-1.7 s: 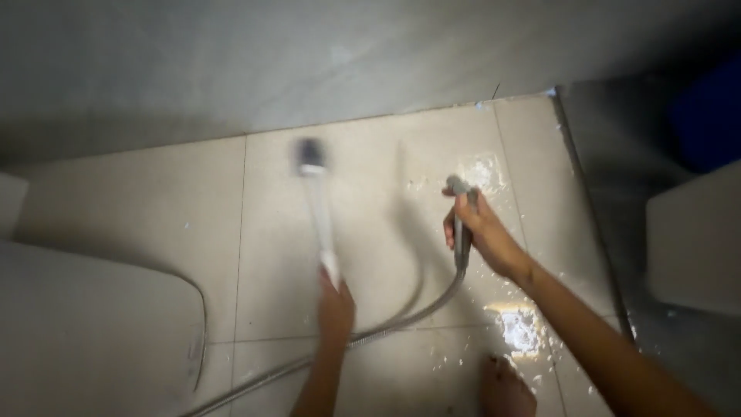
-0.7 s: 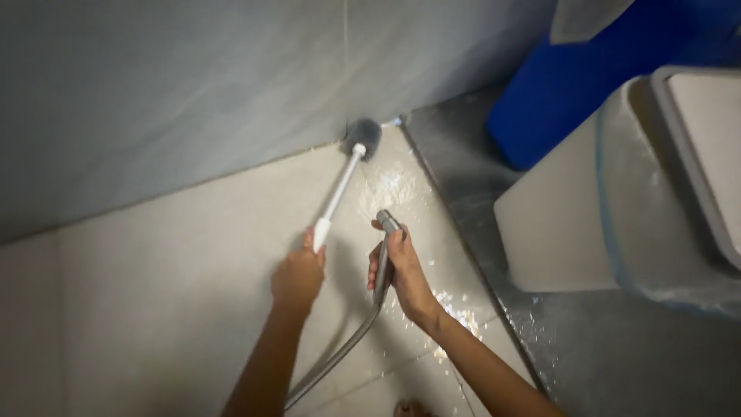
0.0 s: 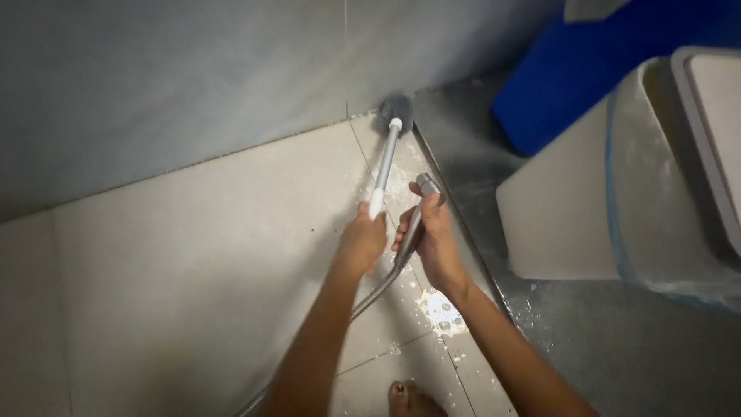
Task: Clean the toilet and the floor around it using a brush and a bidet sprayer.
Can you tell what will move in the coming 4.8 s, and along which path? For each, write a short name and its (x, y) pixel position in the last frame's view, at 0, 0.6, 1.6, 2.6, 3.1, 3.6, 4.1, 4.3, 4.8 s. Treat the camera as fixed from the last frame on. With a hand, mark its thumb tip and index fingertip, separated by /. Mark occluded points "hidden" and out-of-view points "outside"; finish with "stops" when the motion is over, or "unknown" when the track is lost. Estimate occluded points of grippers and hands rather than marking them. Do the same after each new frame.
white-handled toilet brush: (386, 164) (332, 184) (85, 344) (28, 413) (130, 340) (220, 270) (321, 235) (427, 296) (422, 320)
metal bidet sprayer with hose: (415, 222) (415, 237) (331, 263) (247, 324) (316, 304) (434, 313) (464, 340) (483, 337) (485, 352)
left hand: (383, 226)/(369, 223) (309, 241)/(296, 230) (153, 385)/(134, 393) outside (193, 384)/(190, 394) (254, 336)/(240, 342) (328, 303)/(314, 306) (379, 339)/(364, 322) (384, 377)/(369, 355)
right hand: (431, 206)/(408, 200) (426, 215)/(409, 205) (317, 251)/(307, 250) (232, 304)/(219, 324) (309, 279)/(294, 299) (445, 284)/(417, 293) (481, 314)/(447, 315) (500, 310)/(467, 309) (494, 329)/(464, 327)

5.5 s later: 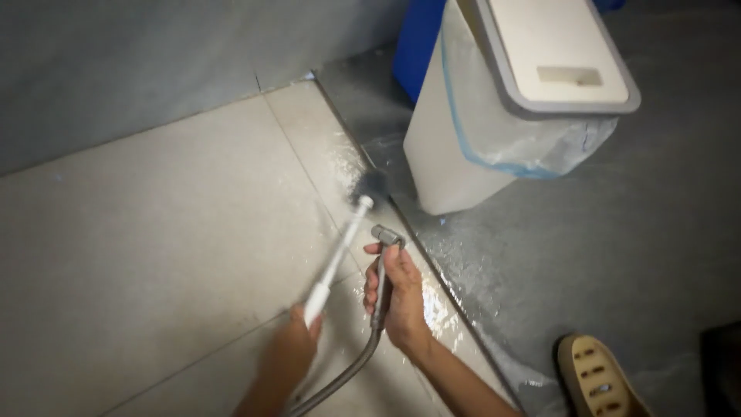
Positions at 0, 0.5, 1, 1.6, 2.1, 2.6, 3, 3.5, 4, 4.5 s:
white-handled toilet brush: (342, 249) (339, 201) (326, 157) (218, 239) (148, 339) (82, 357) (216, 323) (220, 337) (232, 372) (204, 336)
metal bidet sprayer with hose: (382, 276) (391, 269) (388, 261) (376, 283) (358, 302) (274, 290) (275, 294) (310, 296) (340, 294) (360, 286)
left hand: (317, 316)/(301, 312) (339, 256)/(323, 256) (334, 210)/(322, 204) (207, 315)/(189, 300) outside outside (191, 402)/(173, 402) outside outside outside
right hand: (390, 246)/(367, 252) (403, 241)/(378, 246) (402, 234)/(378, 236) (377, 254)/(355, 273) (353, 270)/(332, 290) (274, 258)/(251, 280) (270, 268)/(256, 295) (304, 260)/(290, 287) (332, 255)/(317, 280) (351, 257)/(340, 288)

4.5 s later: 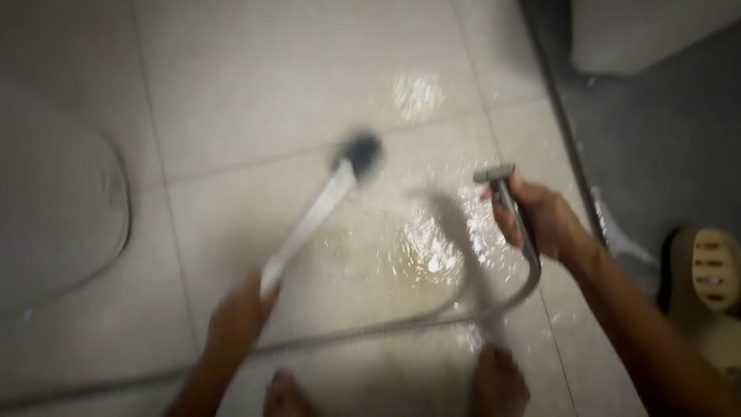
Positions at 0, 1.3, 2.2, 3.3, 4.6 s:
white-handled toilet brush: (315, 217) (246, 209) (285, 240) (229, 258) (168, 234)
metal bidet sprayer with hose: (513, 211) (550, 277) (557, 321) (461, 295) (351, 259)
left hand: (280, 296)/(263, 293) (252, 288)/(233, 277) (284, 312)/(266, 309) (240, 330)/(229, 329) (177, 317)/(154, 285)
right hand: (516, 175)/(485, 207) (564, 259)/(518, 272) (576, 289)/(528, 304) (469, 269)/(435, 278) (352, 237)/(327, 241)

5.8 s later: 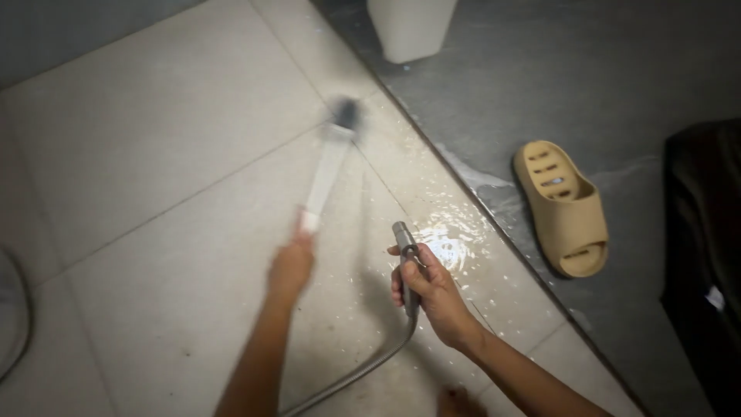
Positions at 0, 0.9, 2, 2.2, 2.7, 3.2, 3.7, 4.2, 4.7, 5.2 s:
white-handled toilet brush: (328, 171) (378, 280) (220, 310) outside outside outside outside outside outside outside
metal bidet sprayer with hose: (409, 266) (400, 304) (345, 316) (317, 315) (118, 393) outside outside outside outside hidden
left hand: (319, 235)/(308, 208) (265, 304)/(247, 280) (231, 395)/(212, 367) outside outside outside outside outside outside outside
right hand: (403, 258)/(391, 252) (393, 298)/(381, 292) (343, 294)/(322, 307) (308, 298)/(294, 305) (85, 379)/(99, 379) outside outside outside outside unknown

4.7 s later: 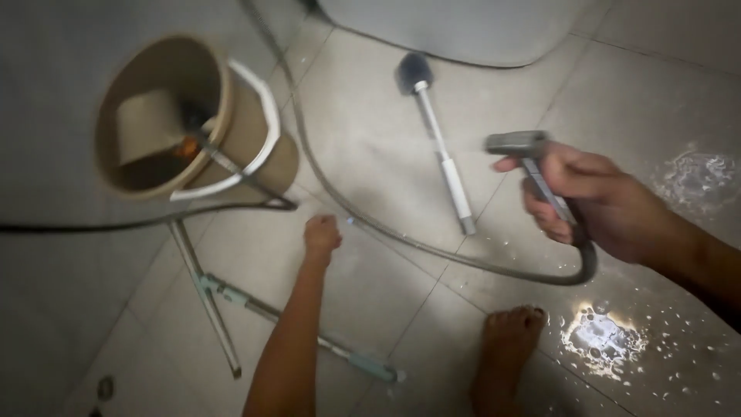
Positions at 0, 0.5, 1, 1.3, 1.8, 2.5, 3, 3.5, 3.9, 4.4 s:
metal bidet sprayer with hose: (541, 183) (229, 245) (172, 276) (172, 259) (192, 166) outside outside outside outside outside
metal and mint floor squeegee: (272, 314) (236, 326) (206, 320) (154, 332) outside hidden outside outside outside outside
left hand: (336, 215)/(342, 221) (292, 294)/(285, 302) (316, 294)/(294, 311) (285, 291)/(283, 299) (246, 268)/(250, 273) (483, 278)/(482, 211) (554, 191)/(557, 154) (676, 30)/(680, 2) (651, 15)/outside (630, 109)/(636, 63)
right hand: (553, 157)/(509, 164) (198, 232)/(216, 251) (141, 267)/(170, 283) (140, 249)/(172, 264) (154, 151)/(177, 168) outside outside outside outside outside

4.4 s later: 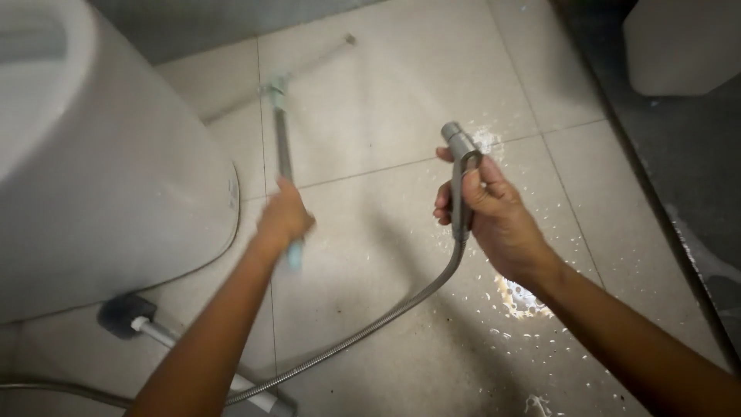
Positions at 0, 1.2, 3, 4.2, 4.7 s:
metal bidet sprayer with hose: (462, 183) (601, 203) (591, 215) (589, 225) (594, 229)
metal and mint floor squeegee: (284, 156) (459, 34) hidden (356, 110) (347, 59)
left hand: (304, 214)/(276, 179) (458, 68)/(448, 70) unknown
right hand: (468, 165)/(438, 151) (636, 191)/(580, 161) (621, 199)/(563, 174) (612, 211)/(558, 186) (623, 215)/(562, 191)

